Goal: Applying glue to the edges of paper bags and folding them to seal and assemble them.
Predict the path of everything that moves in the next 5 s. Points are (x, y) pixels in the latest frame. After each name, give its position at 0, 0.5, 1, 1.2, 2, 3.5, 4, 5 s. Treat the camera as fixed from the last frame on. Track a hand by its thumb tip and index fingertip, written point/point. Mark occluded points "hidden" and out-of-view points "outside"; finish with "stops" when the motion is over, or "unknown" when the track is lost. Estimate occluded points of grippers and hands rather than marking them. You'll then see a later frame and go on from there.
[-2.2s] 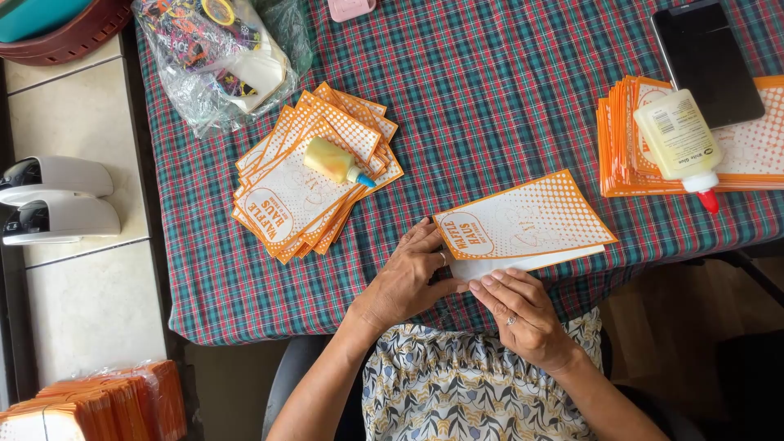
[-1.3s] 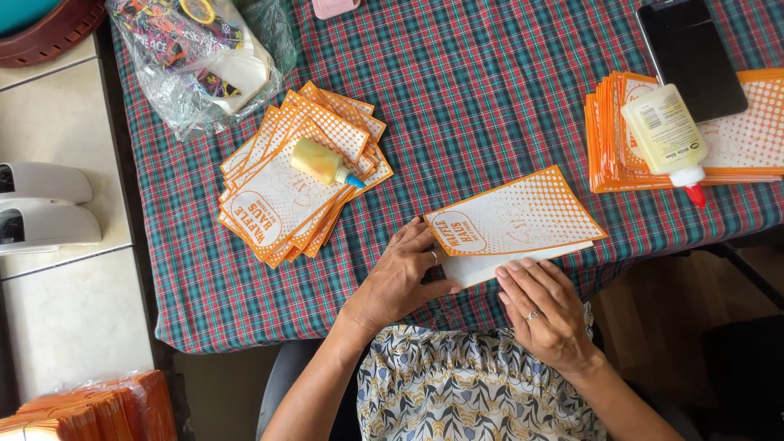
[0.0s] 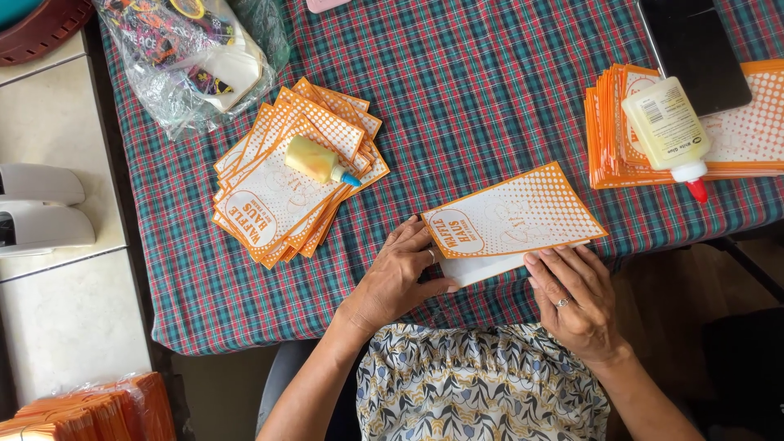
large glue bottle with red tip: (666, 127) (666, 127) (666, 127) (666, 127) (666, 127) (666, 127) (666, 127) (683, 133)
orange and white paper bag: (512, 223) (512, 224) (510, 225) (510, 225) (510, 225) (510, 226) (515, 232) (473, 218)
left hand: (466, 289)/(452, 252) (464, 296)/(477, 259) (442, 272)/(488, 266) (443, 273)/(486, 266) (462, 283)/(470, 269) (461, 275)/(474, 260) (456, 276)/(457, 212) (508, 225)/(497, 182)
right hand: (534, 274)/(525, 260) (525, 286)/(510, 271) (568, 270)/(583, 248) (568, 273)/(598, 246) (505, 298)/(490, 277) (595, 279)/(597, 247) (549, 285)/(534, 263) (674, 152)/(689, 130)

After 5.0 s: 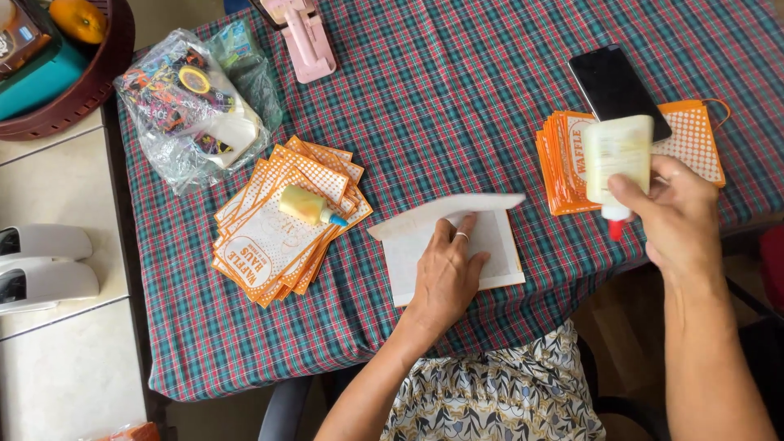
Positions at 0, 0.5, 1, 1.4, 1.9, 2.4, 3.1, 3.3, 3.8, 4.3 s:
large glue bottle with red tip: (619, 164) (571, 217) (567, 206) (582, 250) (562, 201) (613, 253) (512, 287) (463, 295) (626, 191) (598, 164)
left hand: (482, 253)/(469, 215) (495, 268)/(467, 216) (504, 285)/(471, 215) (504, 291)/(469, 213) (502, 296)/(469, 212) (497, 282)/(468, 222) (470, 247)/(471, 232) (456, 229)/(467, 248) (498, 317)/(502, 313) (416, 307)/(428, 297)
right hand: (613, 180)/(623, 161) (554, 233)/(574, 203) (549, 220)/(569, 199) (569, 267)/(580, 248) (543, 212)/(566, 197) (601, 267)/(622, 241) (501, 302)/(517, 281) (450, 306)/(460, 287) (634, 194)/(668, 182) (545, 244)/(543, 245)

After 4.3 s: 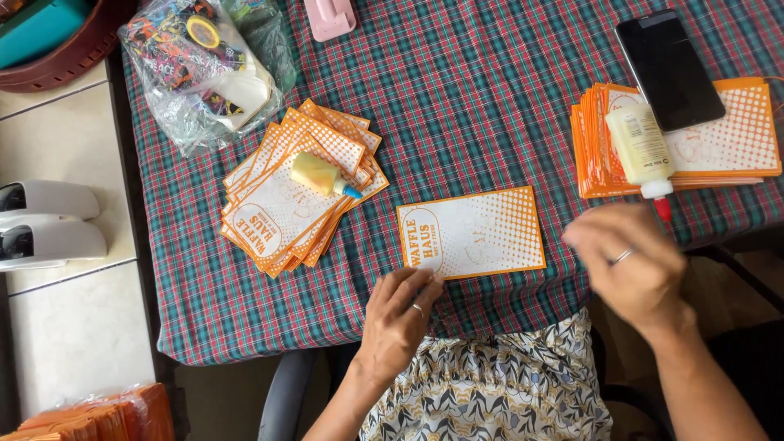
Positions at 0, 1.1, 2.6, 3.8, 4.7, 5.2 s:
orange and white paper bag: (472, 234) (472, 235) (474, 240) (270, 198) stops
orange and white paper bag: (693, 137) (693, 137) (693, 137) (682, 120) (469, 216) (464, 216)
left hand: (427, 286)/(440, 276) (431, 282)/(431, 266) (482, 293)/(479, 228) (367, 212)/(333, 180) (431, 220)/(427, 182) (486, 256)/(478, 236)
right hand: (570, 228)/(568, 229) (535, 268)/(524, 190) (598, 182)/(604, 156) (651, 125)/(656, 114) (566, 213)/(548, 200) (557, 220)/(527, 203)

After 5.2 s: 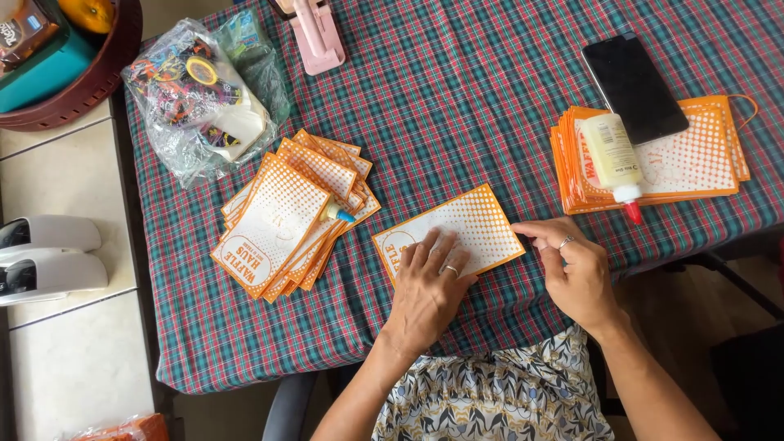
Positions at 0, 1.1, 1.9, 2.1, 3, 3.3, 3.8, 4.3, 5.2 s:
large glue bottle with red tip: (611, 154) (611, 154) (611, 154) (611, 154) (611, 154) (611, 154) (611, 154) (612, 159) (552, 185)
orange and white paper bag: (450, 240) (445, 245) (438, 221) (439, 224) (439, 222) (441, 234) stops
left hand: (476, 275)/(468, 256) (505, 298)/(517, 279) (466, 239)/(493, 213) (472, 238)/(493, 212) (500, 278)/(493, 210) (508, 282)/(491, 207) (507, 236)/(491, 208) (507, 255)/(485, 207) (501, 288)/(468, 205)
right hand: (542, 238)/(513, 223) (512, 260)/(493, 220) (515, 261)/(514, 251) (515, 261)/(515, 256) (517, 261)/(513, 250) (517, 254)/(519, 244) (612, 180)/(619, 181) (600, 186)/(615, 154) (538, 195)/(559, 178)

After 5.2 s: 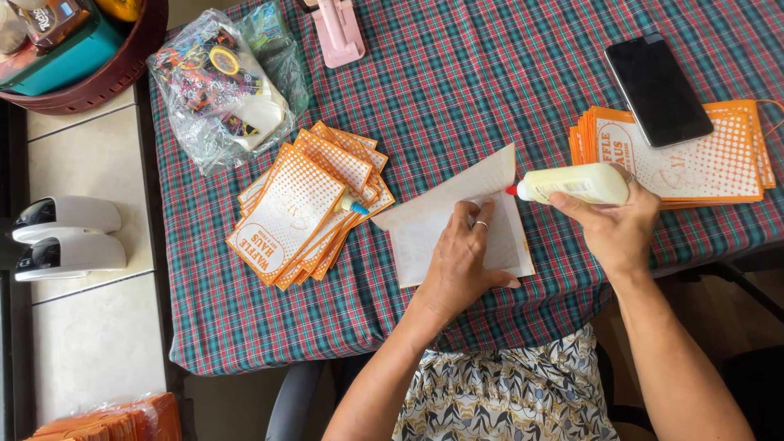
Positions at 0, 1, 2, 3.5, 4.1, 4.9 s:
large glue bottle with red tip: (572, 185) (606, 249) (452, 284) (622, 165) stops
left hand: (514, 287)/(485, 202) (510, 264)/(488, 207) (454, 201)/(487, 218) (421, 291)/(428, 277) (423, 287)/(428, 280) (428, 282)/(425, 280)
right hand: (557, 195)/(579, 178) (590, 262)/(606, 246) (449, 297)/(456, 278) (530, 268)/(523, 260) (529, 264)/(524, 260) (530, 267)/(508, 193)

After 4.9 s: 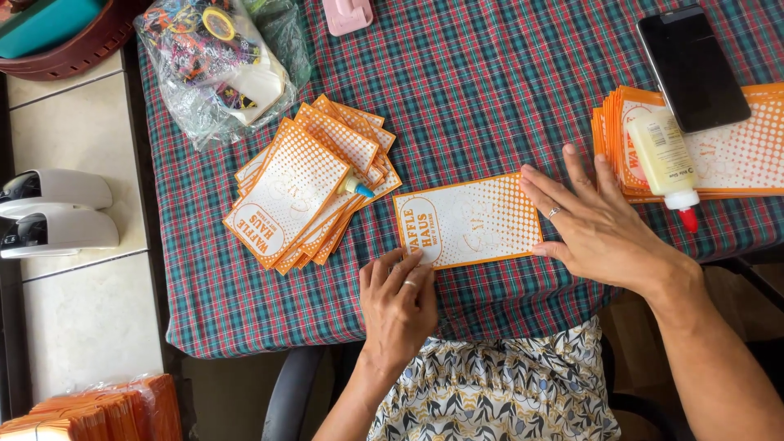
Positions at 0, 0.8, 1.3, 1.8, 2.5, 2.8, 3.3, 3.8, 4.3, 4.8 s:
small glue bottle with blue tip: (350, 185) (350, 185) (350, 185) (350, 185) (350, 185) (351, 171) (354, 132) (304, 167) stops
orange and white paper bag: (468, 222) (467, 223) (473, 224) (427, 263) (293, 172) (285, 181) (272, 190) stops
orange and white paper bag: (712, 147) (712, 147) (712, 147) (723, 142) (698, 138) (603, 139) (547, 188) (474, 214) stops
left hand: (432, 268)/(429, 266) (390, 231)/(389, 196) (533, 314)/(493, 216) (410, 294)/(431, 250) (342, 191)/(304, 162) (342, 195)/(364, 174) (365, 182)/(363, 168) (364, 208)/(387, 190) (496, 251)/(483, 226) (475, 246)/(478, 244)
right hand: (539, 255)/(521, 177) (539, 252)/(523, 175) (615, 184)/(634, 164) (637, 157)/(646, 165) (642, 124)/(664, 128) (577, 164)/(591, 174) (560, 209)/(577, 209) (450, 298)/(443, 265) (570, 208)/(540, 182) (593, 213)/(558, 200)

